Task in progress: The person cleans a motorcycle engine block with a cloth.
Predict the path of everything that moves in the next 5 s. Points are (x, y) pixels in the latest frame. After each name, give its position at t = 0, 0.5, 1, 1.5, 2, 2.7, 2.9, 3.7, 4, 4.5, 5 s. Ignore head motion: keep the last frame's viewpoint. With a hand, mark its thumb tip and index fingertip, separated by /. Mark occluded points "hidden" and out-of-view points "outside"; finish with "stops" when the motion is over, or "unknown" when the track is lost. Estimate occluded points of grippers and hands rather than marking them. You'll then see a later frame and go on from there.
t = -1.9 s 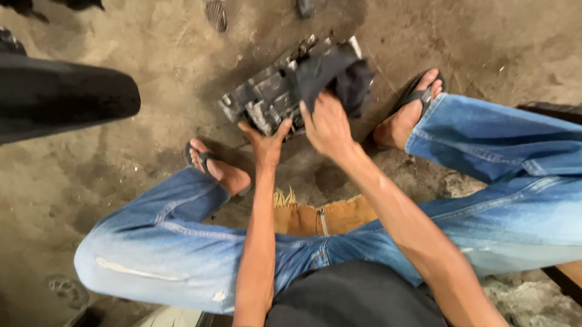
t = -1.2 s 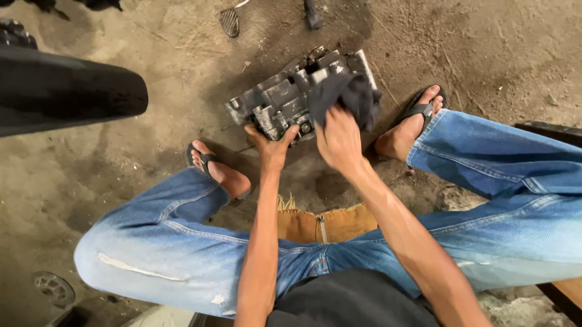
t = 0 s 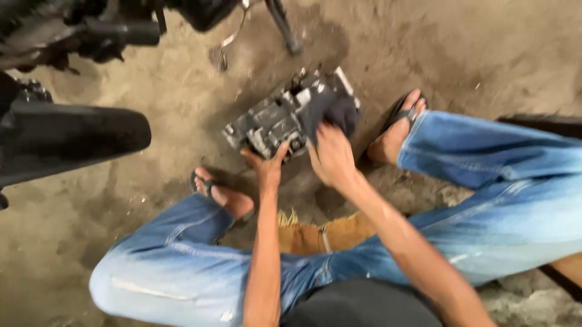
dark cloth: (329, 112) (368, 167) (338, 132) (338, 125) (337, 123) (337, 120) (337, 119) (337, 137) (342, 128) (340, 131) (335, 122)
right hand: (309, 141)/(313, 127) (368, 143)/(370, 135) (334, 134)/(338, 125) (328, 128)/(330, 121) (325, 124)/(331, 121) (325, 123)/(329, 117) (327, 125)/(330, 119) (341, 134)/(342, 126) (328, 135)/(331, 129) (329, 142)/(330, 134) (325, 147)/(324, 134)

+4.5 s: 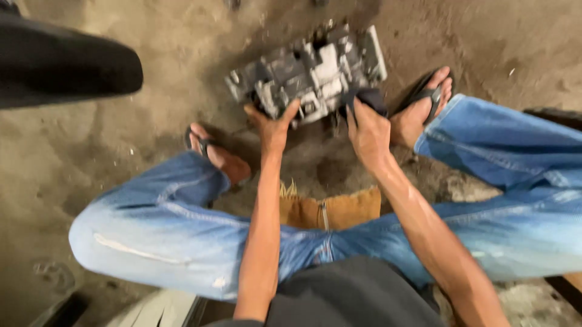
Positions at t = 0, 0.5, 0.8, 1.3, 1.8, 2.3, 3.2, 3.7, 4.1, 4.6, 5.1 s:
dark cloth: (363, 102) (359, 91) (358, 99) (385, 96) (349, 104) (351, 102) (347, 125) (368, 100) (350, 113) (349, 119) (366, 140)
left hand: (293, 106)/(247, 106) (294, 109)/(252, 103) (293, 107)/(246, 109) (293, 104)/(249, 106) (296, 105)/(256, 96) (296, 105)/(249, 105) (295, 106)/(249, 109) (295, 104)/(250, 107) (296, 104)/(249, 107) (293, 105)/(249, 107) (294, 105)/(249, 102)
right hand: (349, 113)/(352, 104) (343, 118)/(344, 103) (351, 138)/(343, 120) (388, 98)/(395, 101) (341, 132)/(341, 127) (344, 120)/(345, 108) (352, 130)/(357, 122) (345, 124)/(349, 110) (337, 138)/(339, 136) (345, 144)/(342, 131) (361, 151)/(360, 146)

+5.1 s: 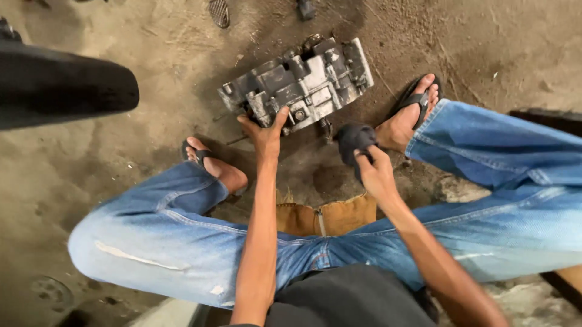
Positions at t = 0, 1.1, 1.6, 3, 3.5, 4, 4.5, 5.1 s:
dark cloth: (356, 144) (343, 112) (400, 95) (335, 150) (335, 120) (387, 115) (333, 89) (331, 84)
left hand: (285, 111)/(241, 110) (284, 110)/(242, 113) (284, 109)/(256, 106) (261, 91)/(256, 89) (264, 87)/(263, 88) (263, 88)/(268, 89) (296, 98)/(261, 80) (309, 110)/(256, 82)
right hand: (352, 154)/(350, 150) (334, 128)/(343, 124) (425, 94)/(423, 85) (349, 142)/(355, 140) (358, 112)/(346, 91) (442, 111)/(414, 83) (323, 96)/(327, 84) (314, 84)/(316, 80)

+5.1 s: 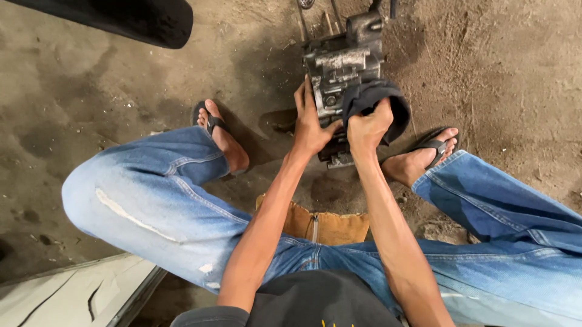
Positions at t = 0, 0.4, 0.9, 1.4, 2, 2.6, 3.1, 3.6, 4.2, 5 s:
dark cloth: (376, 105) (371, 103) (373, 97) (383, 125) (378, 115) (372, 116) (373, 118) (372, 116) (375, 106) (378, 109)
left hand: (342, 122)/(306, 75) (341, 121)/(303, 75) (346, 120)/(305, 75) (347, 121)/(302, 75) (355, 116)/(312, 71) (347, 117)/(306, 71) (349, 121)/(306, 77) stops
right hand: (360, 99)/(365, 96) (360, 108)/(361, 106) (369, 103)/(373, 89) (369, 128)/(374, 121) (364, 119)/(367, 119) (356, 128)/(358, 121) (357, 127)/(360, 117) (355, 128)/(357, 119) (358, 117)/(363, 106) (358, 121)/(364, 113)

